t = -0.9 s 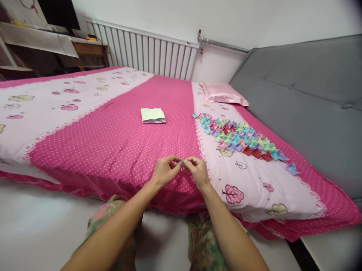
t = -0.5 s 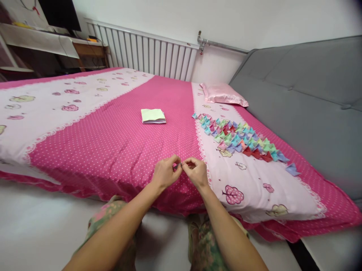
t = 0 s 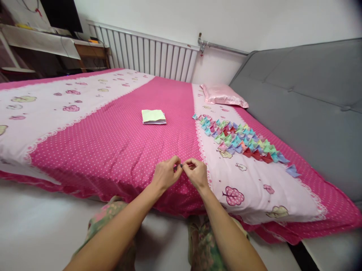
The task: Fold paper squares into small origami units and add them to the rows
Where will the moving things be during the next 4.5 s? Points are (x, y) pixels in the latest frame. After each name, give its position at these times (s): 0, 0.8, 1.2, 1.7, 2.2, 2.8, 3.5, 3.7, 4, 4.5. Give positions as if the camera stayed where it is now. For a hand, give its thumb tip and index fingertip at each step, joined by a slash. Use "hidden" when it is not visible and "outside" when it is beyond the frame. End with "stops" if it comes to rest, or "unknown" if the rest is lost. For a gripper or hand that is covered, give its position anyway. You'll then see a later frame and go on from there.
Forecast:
left hand: (179, 166)/(181, 165) (174, 160)/(175, 160) (170, 158)/(172, 157) (174, 160)/(177, 155) (173, 159)/(176, 155) (174, 160)/(176, 154) (174, 161)/(176, 156) stops
right hand: (184, 164)/(182, 166) (188, 162)/(184, 160) (189, 163)/(190, 160) (186, 164)/(186, 158) (183, 164)/(185, 162) (180, 167)/(179, 163) (179, 167)/(180, 167) (179, 168)/(179, 170) (178, 169)/(178, 168) (177, 170)/(176, 166)

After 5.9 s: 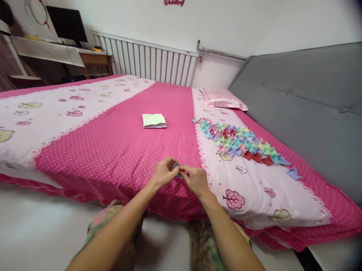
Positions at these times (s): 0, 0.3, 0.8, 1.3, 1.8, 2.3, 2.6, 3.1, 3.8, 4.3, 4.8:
small blue origami boat: (178, 169) (177, 169) (175, 168) (179, 169) (181, 168) (178, 167) (177, 168) (191, 154) (199, 127) (194, 121) (192, 120)
left hand: (177, 167)/(179, 164) (175, 167)/(178, 165) (172, 164)/(176, 160) (176, 166)/(179, 162) (178, 166)/(180, 161) (175, 165)/(177, 160) (176, 164)/(177, 161) (177, 157)/(177, 156) (181, 106)/(182, 109) (175, 118)/(176, 121) (175, 117)/(175, 122)
right hand: (179, 171)/(177, 169) (180, 170)/(177, 172) (178, 169)/(176, 168) (184, 170)/(181, 166) (186, 168)/(185, 167) (180, 168)/(179, 168) (179, 168)/(178, 169) (196, 155)/(194, 156) (202, 129)/(200, 130) (196, 119)/(196, 119) (200, 117)/(199, 115)

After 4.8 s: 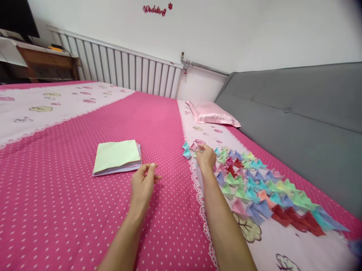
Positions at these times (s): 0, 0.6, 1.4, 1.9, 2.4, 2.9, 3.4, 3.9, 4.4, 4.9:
left hand: (157, 163)/(158, 167) (156, 163)/(157, 167) (155, 163)/(156, 167) (110, 166)/(103, 159) (129, 163)/(122, 154) (129, 166)/(125, 160) (128, 165)/(127, 161) (123, 166)/(125, 160) (121, 166)/(124, 161) (121, 165)/(124, 163)
right hand: (199, 150)/(198, 146) (190, 157)/(190, 156) (197, 155)/(195, 150) (182, 148)/(182, 143) (172, 153)/(171, 148) stops

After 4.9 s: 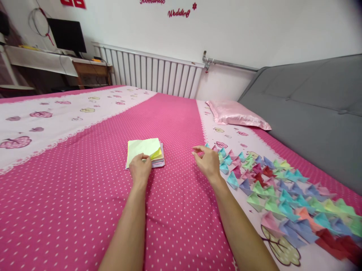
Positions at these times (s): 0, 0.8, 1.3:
pale green paper sheet: (144, 150) (190, 178) (200, 193)
left hand: (148, 159)/(150, 158) (199, 191)/(203, 192) (210, 213)/(213, 204)
right hand: (195, 152)/(193, 148) (214, 143)/(212, 139) (211, 144)/(208, 140)

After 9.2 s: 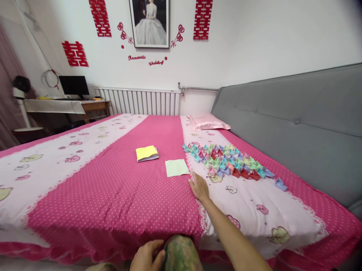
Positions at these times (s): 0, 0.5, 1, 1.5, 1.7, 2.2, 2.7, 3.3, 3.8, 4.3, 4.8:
pale green paper sheet: (177, 167) (177, 167) (177, 167) (185, 169) (185, 169) (182, 171) (181, 171) (183, 170) (184, 168) (184, 161) (184, 160)
right hand: (191, 180)/(193, 172) (191, 179)/(192, 172) (186, 166)/(189, 163) (191, 171)/(194, 164) (192, 164)/(194, 160) (180, 168)/(182, 162) (185, 168)/(189, 163) (197, 168)/(195, 162) (193, 169)/(188, 164) (190, 162)/(190, 159) (190, 160)/(189, 158)

